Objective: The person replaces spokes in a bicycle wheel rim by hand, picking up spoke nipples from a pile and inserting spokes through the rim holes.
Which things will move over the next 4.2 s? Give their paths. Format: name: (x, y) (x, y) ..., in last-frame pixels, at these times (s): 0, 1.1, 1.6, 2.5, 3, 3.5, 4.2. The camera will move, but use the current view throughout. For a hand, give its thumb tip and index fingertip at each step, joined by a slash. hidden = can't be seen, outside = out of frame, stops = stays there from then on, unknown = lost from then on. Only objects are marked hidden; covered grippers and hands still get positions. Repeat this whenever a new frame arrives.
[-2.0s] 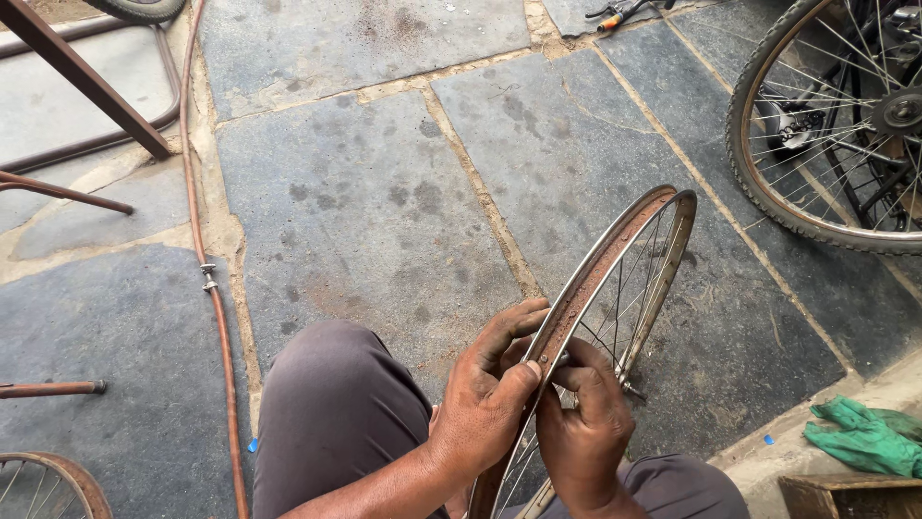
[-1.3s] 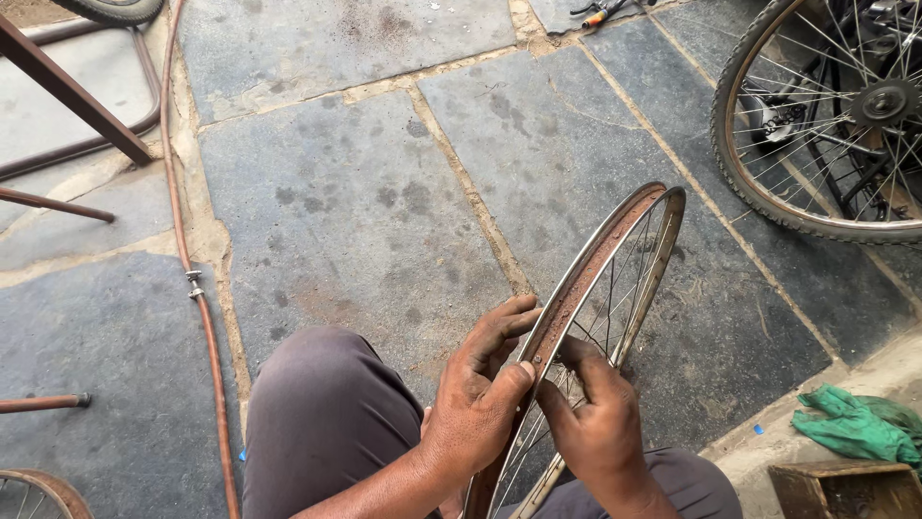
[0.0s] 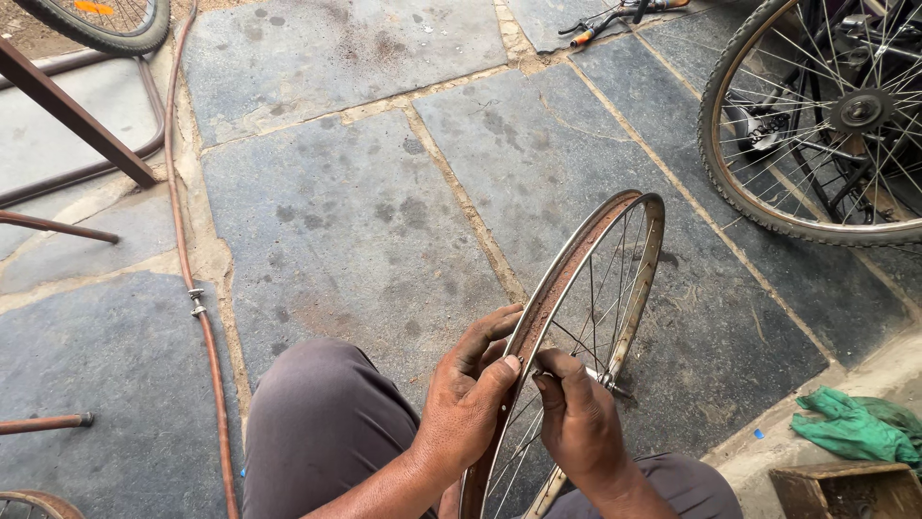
bicycle wheel with bare rusty rim: (559, 378) (557, 377) (555, 377) (551, 381) (551, 382) (553, 377) (589, 379)
left hand: (512, 366)/(518, 313) (515, 367)/(524, 313) (516, 372)/(524, 321) (518, 352)/(520, 326) (520, 353)/(519, 323) (519, 353)/(522, 325) (564, 428)/(550, 378)
right hand: (538, 377)/(543, 359) (528, 375)/(547, 337) (515, 360)/(550, 368) (523, 390)/(521, 370) (542, 371)/(542, 354) (518, 373)/(532, 349) (604, 385)/(611, 372)

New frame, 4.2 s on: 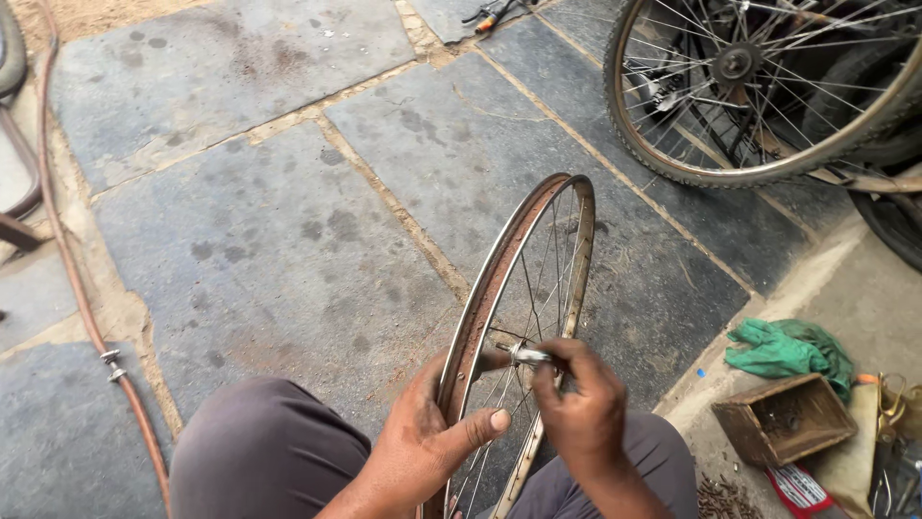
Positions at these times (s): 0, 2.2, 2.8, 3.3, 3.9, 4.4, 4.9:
bicycle wheel with bare rusty rim: (510, 363) hidden hidden (481, 341) stops
red and clear plastic spoke packet: (801, 493) (801, 493) outside outside outside outside outside
right hand: (540, 362)/(544, 348) outside outside outside outside outside outside

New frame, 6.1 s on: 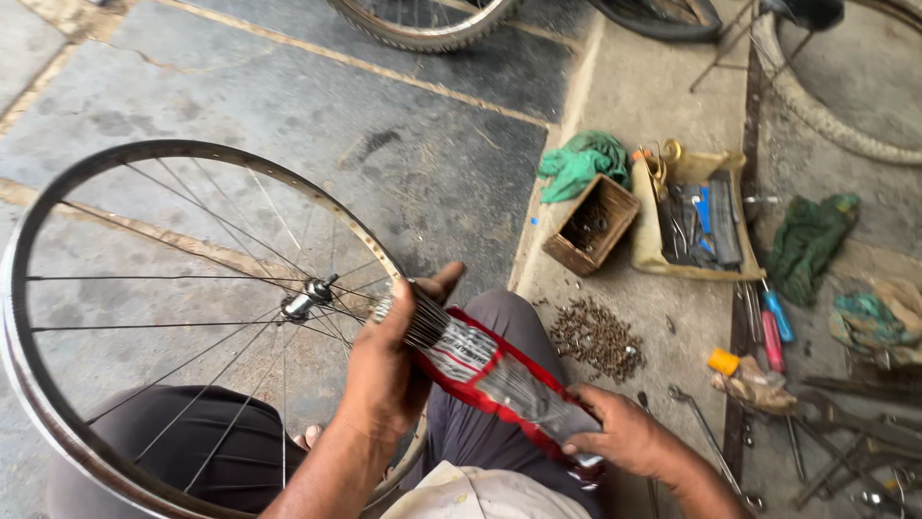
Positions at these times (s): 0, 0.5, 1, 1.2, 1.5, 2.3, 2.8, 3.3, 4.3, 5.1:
red and clear plastic spoke packet: (507, 389) (643, 483) (620, 505) stops
bundle of silver spokes: (464, 358) (470, 369) (508, 384) (519, 376) (529, 369) (501, 359) (509, 373) stops
left hand: (397, 282)/(435, 290) (387, 287)/(425, 291) (491, 297)/(489, 303) (502, 342)/(494, 324) (501, 346)/(500, 327) (487, 330)/(504, 331) (498, 328)/(497, 326) (492, 338)/(506, 324) (494, 341)/(498, 328) (505, 343)/(509, 308)
right hand: (569, 450)/(562, 398) outside/(677, 501) (509, 407)/(504, 381) (521, 383)/(512, 375) (536, 379)/(526, 359) (525, 397)/(530, 356) (538, 391)/(538, 373) (540, 397)/(528, 385) (541, 391)/(533, 377) (538, 398)/(540, 371)

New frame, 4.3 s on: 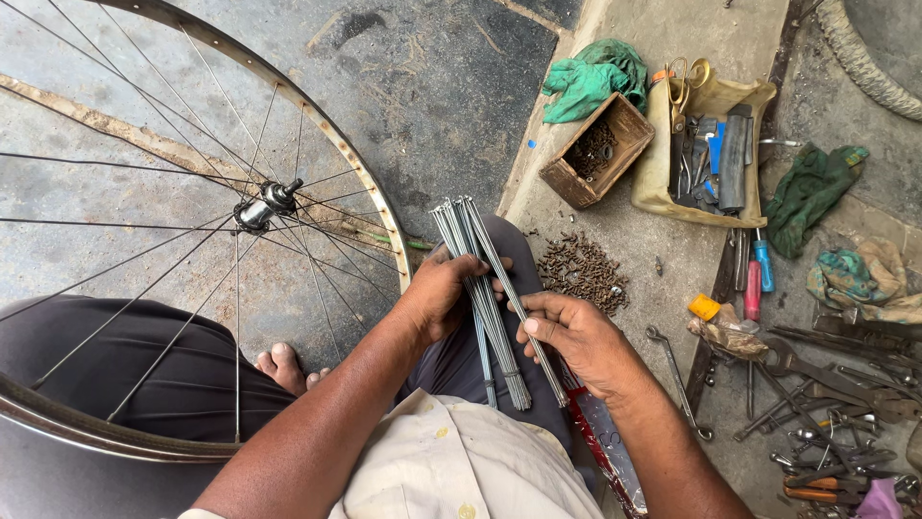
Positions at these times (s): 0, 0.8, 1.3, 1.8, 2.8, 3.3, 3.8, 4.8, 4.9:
left hand: (478, 266)/(483, 252) (491, 268)/(498, 231) (491, 268)/(501, 236) (486, 261)/(493, 239) (483, 265)/(486, 232) (486, 265)/(486, 230) (482, 268)/(490, 236) (487, 268)/(489, 226) (489, 270)/(486, 225)
right hand: (525, 322)/(515, 307) (520, 329)/(523, 301) (534, 319)/(525, 309) (531, 318)/(526, 307) (536, 309)/(536, 295) (535, 309)/(520, 308) (528, 310)/(518, 308) (506, 325)/(523, 287) (500, 338)/(524, 286)

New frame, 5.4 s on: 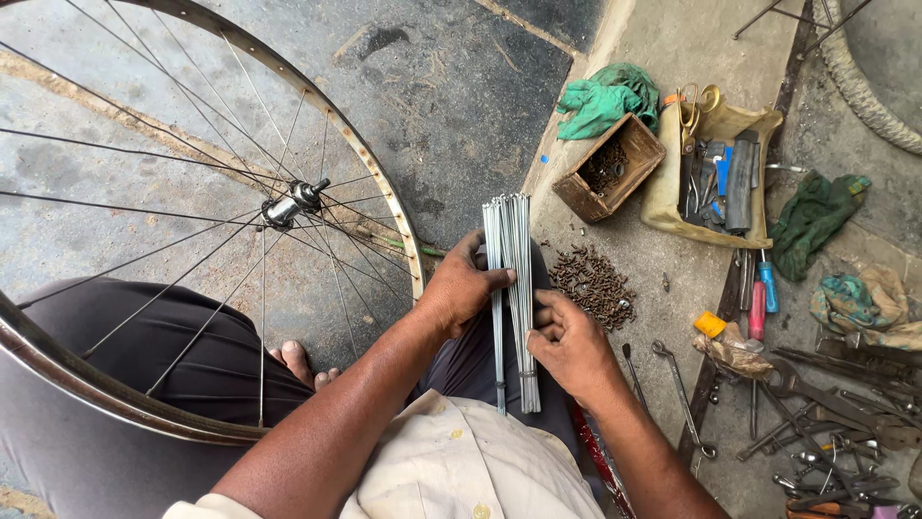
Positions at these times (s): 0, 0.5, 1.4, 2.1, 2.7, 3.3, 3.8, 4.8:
a few loose silver spokes: hidden hidden hidden hidden (534, 287) (553, 306) (569, 322) (558, 316)
left hand: (513, 275)/(494, 233) (522, 280)/(523, 259) (515, 283)/(520, 258) (517, 283)/(517, 256) (516, 285)/(515, 260) (508, 293)/(513, 263) (513, 297)/(509, 261) (516, 296)/(511, 265)
right hand: (529, 335)/(536, 294) (526, 320)/(527, 301) (531, 278)/(531, 272) (537, 235)/(541, 239) (536, 234)/(530, 224) (527, 249)/(538, 240) (531, 284)/(534, 282) (532, 279)/(532, 276)

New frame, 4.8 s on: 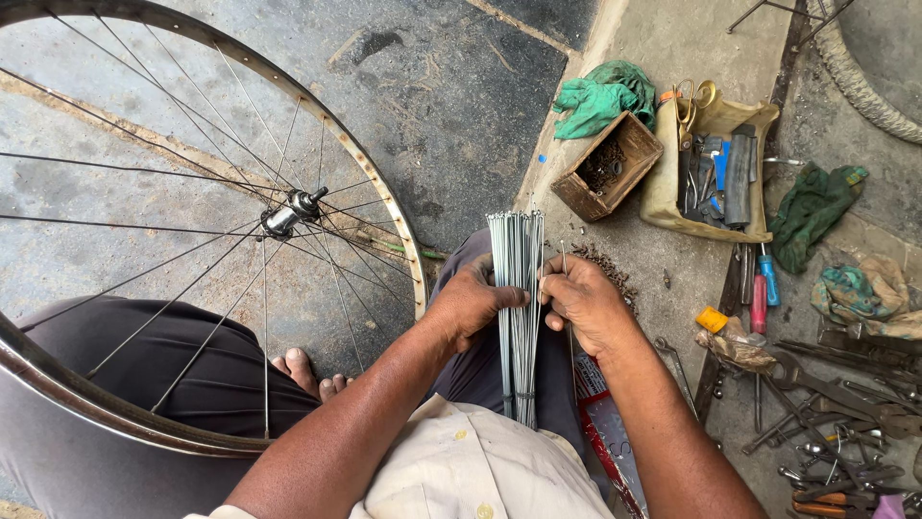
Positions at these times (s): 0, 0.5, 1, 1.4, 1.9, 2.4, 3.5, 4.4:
bundle of silver spokes: (519, 317) (518, 319) (518, 318) (519, 319) (517, 317) (514, 317) (499, 315) (514, 318)
a few loose silver spokes: (569, 317) (573, 317) (573, 316) (573, 315) (569, 316) (574, 311) (675, 318) (650, 311)
left hand: (527, 299)/(520, 267) (528, 300)/(521, 270) (529, 300)/(522, 270) (533, 303)/(527, 274) (534, 295)/(519, 266) (538, 300)/(523, 268) (513, 285)/(508, 271) (508, 297)/(510, 270)
right hand: (541, 281)/(541, 278) (539, 273)/(544, 270) (542, 279)/(555, 262) (539, 282)/(549, 284) (546, 279)/(547, 279) (547, 277)/(549, 277) (660, 275)/(658, 276) (521, 299)/(544, 251)

